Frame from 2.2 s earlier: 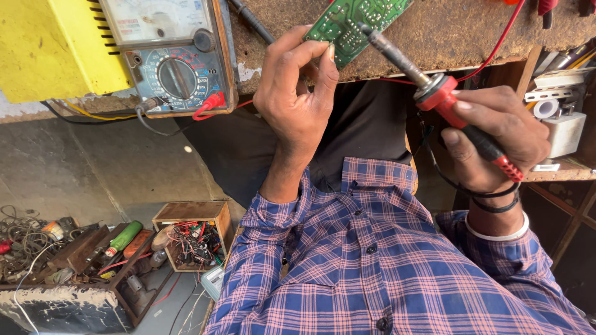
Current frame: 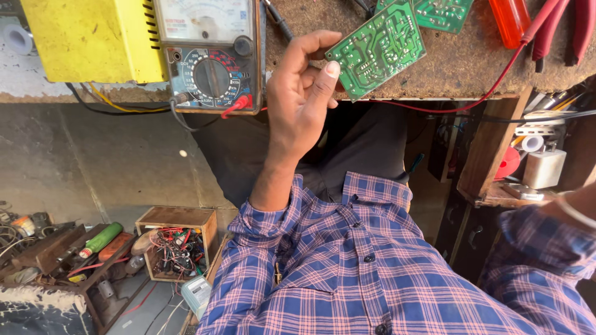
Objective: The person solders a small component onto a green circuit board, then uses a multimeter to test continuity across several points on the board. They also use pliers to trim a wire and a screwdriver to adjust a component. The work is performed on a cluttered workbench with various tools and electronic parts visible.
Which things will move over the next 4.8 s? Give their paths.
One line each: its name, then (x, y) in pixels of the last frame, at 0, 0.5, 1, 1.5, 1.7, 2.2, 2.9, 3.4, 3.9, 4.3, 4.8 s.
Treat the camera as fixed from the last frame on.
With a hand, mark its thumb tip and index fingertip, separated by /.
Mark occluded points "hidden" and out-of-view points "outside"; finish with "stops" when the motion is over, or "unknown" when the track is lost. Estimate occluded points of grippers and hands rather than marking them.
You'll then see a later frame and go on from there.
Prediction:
green circuit board: (376, 49) (378, 83) (379, 82) (378, 82) (378, 82) (378, 82) (377, 81) (379, 79) (375, 78) (375, 83) (372, 78)
left hand: (332, 65)/(332, 41) (338, 89)/(350, 63) (338, 91)/(358, 82) (345, 98)/(354, 86) (346, 97)/(349, 86) (350, 113)/(346, 87) (347, 114)/(341, 92) (345, 106)/(338, 68) (345, 109)/(337, 58) stops

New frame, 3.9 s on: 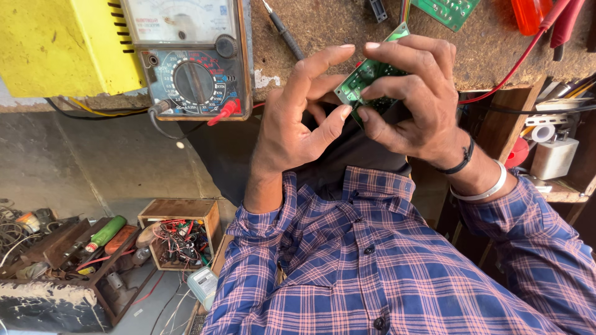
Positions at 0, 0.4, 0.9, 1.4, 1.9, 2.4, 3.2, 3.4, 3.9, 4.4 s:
left hand: (345, 107)/(336, 54) (342, 105)/(336, 52) (346, 107)/(338, 49) (344, 102)/(335, 52) (344, 103)/(336, 50) (342, 100)/(335, 50) (350, 102)/(337, 52) (347, 97)/(336, 52) (347, 100)/(336, 51) (347, 97)/(335, 39)
right hand: (355, 109)/(370, 89) (347, 111)/(356, 94) (343, 106)/(359, 90) (350, 110)/(360, 93) (348, 108)/(362, 94) (350, 105)/(364, 92) (364, 90)/(375, 80) (366, 94)/(376, 80) (351, 101)/(364, 88) (351, 96)/(363, 86)

